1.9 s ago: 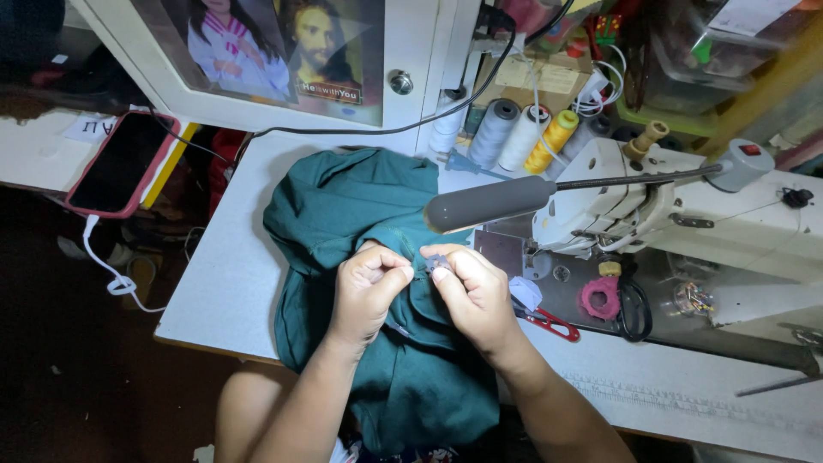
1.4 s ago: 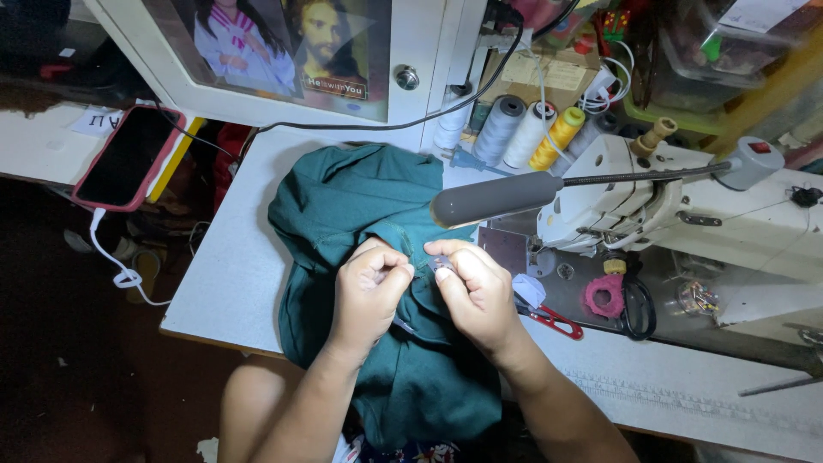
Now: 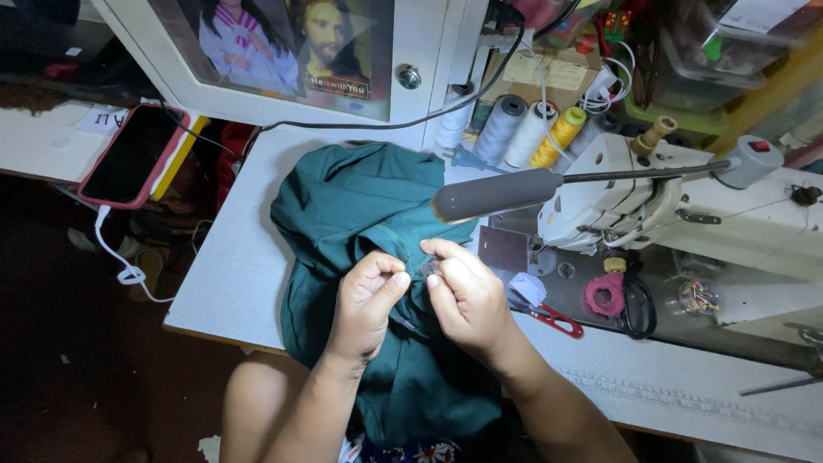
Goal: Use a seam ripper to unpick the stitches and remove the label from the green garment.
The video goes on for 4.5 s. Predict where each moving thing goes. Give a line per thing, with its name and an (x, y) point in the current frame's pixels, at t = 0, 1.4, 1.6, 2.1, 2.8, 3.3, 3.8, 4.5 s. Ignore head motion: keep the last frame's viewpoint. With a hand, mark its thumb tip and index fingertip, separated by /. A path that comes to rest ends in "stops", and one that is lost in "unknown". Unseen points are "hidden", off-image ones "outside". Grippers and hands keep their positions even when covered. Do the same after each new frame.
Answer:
right hand: (434, 272)/(433, 283) (435, 277)/(422, 276) (436, 268)/(430, 274) (421, 276)/(423, 284) (419, 274)/(421, 284) (419, 274)/(421, 283) (429, 264)/(431, 277) (431, 271)/(420, 245)

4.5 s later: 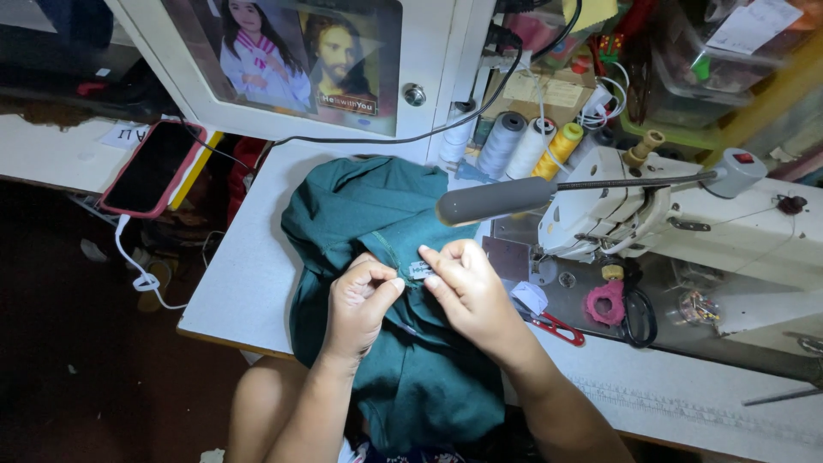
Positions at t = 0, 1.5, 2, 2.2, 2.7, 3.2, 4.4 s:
metal razor blade: (420, 270) (422, 291) (419, 291) (425, 289) (428, 285) (423, 288) (436, 273)
left hand: (403, 283)/(398, 284) (409, 300)/(407, 297) (407, 300)/(406, 299) (404, 300)/(404, 299) (404, 301)/(402, 299) (404, 302)/(404, 301) (394, 294)/(391, 295)
right hand: (432, 273)/(421, 248) (419, 291)/(430, 308) (418, 292)/(425, 307) (422, 290)/(435, 304) (426, 290)/(438, 304) (420, 291)/(432, 304) (431, 276)/(443, 291)

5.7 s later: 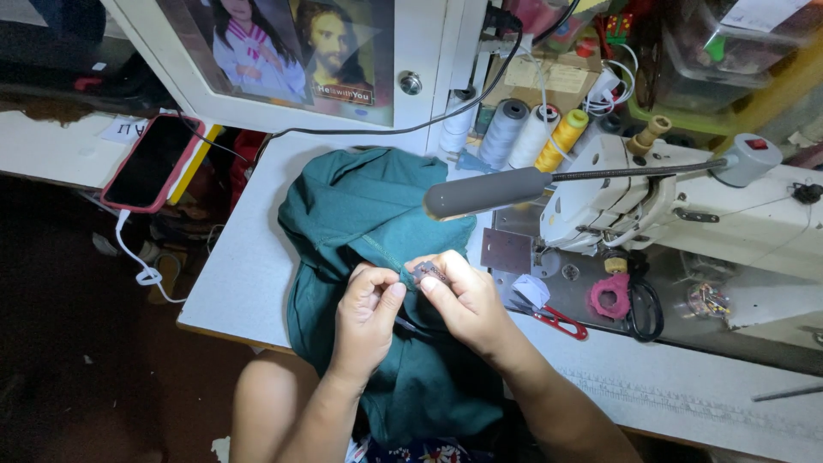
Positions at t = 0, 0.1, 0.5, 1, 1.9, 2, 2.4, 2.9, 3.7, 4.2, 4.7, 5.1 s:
green garment: (388, 280) (388, 280) (386, 279) (387, 280) (388, 280) (388, 280) (387, 280) (387, 282) (390, 279) (406, 283) (395, 293) (385, 292)
metal razor blade: (426, 273) (430, 270) (421, 281) (422, 283) (419, 287) (418, 286) (413, 286) (410, 288) (442, 249) (505, 258) (458, 250) (445, 257)
left hand: (398, 283)/(398, 284) (395, 282)/(395, 285) (407, 290)/(394, 305) (399, 292)/(395, 302) (396, 300)/(392, 306) (391, 300)/(387, 309) (389, 297)/(385, 306) (389, 297)/(385, 304) (377, 275)/(368, 277) (428, 246)/(422, 243) (402, 246)/(402, 247) (392, 316)/(401, 285)
right hand: (425, 274)/(424, 284) (430, 271)/(422, 283) (424, 286)/(423, 293) (421, 283)/(427, 298) (423, 289)/(434, 309) (423, 290)/(434, 308) (415, 291)/(425, 303) (409, 291)/(420, 301) (441, 253)/(447, 266) (502, 260)/(500, 273) (452, 254)/(447, 265) (439, 256)/(436, 268)

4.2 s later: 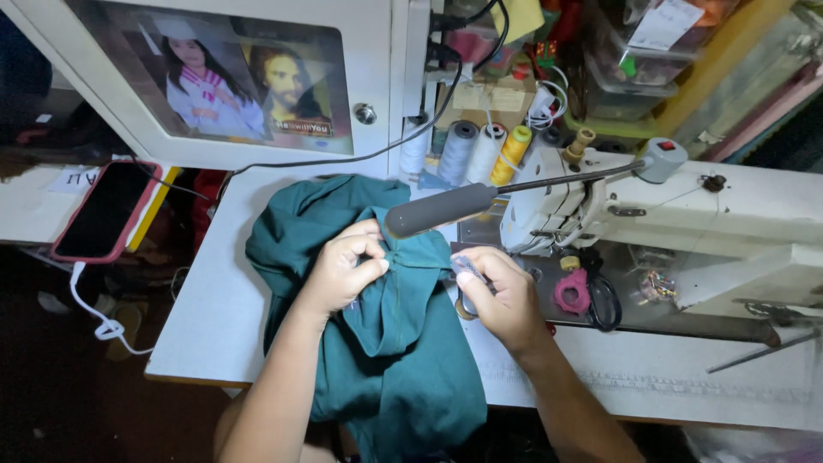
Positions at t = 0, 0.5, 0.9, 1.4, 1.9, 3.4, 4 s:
green garment: (373, 302) (363, 314) (353, 314) stops
metal razor blade: (464, 268) (420, 264) (408, 272) (408, 269) (407, 268) (399, 267) (385, 277)
left hand: (391, 264)/(385, 262) (365, 267)/(365, 268) (363, 337)/(368, 305) (376, 300)/(363, 276) (378, 289)/(362, 292) (371, 278)/(365, 282) (361, 282)/(361, 284)
right hand: (461, 269)/(461, 282) (415, 269)/(412, 280) (402, 272)/(401, 284) (403, 273)/(403, 284) (403, 272)/(403, 282) (397, 273)/(403, 284) (386, 279)/(396, 287)

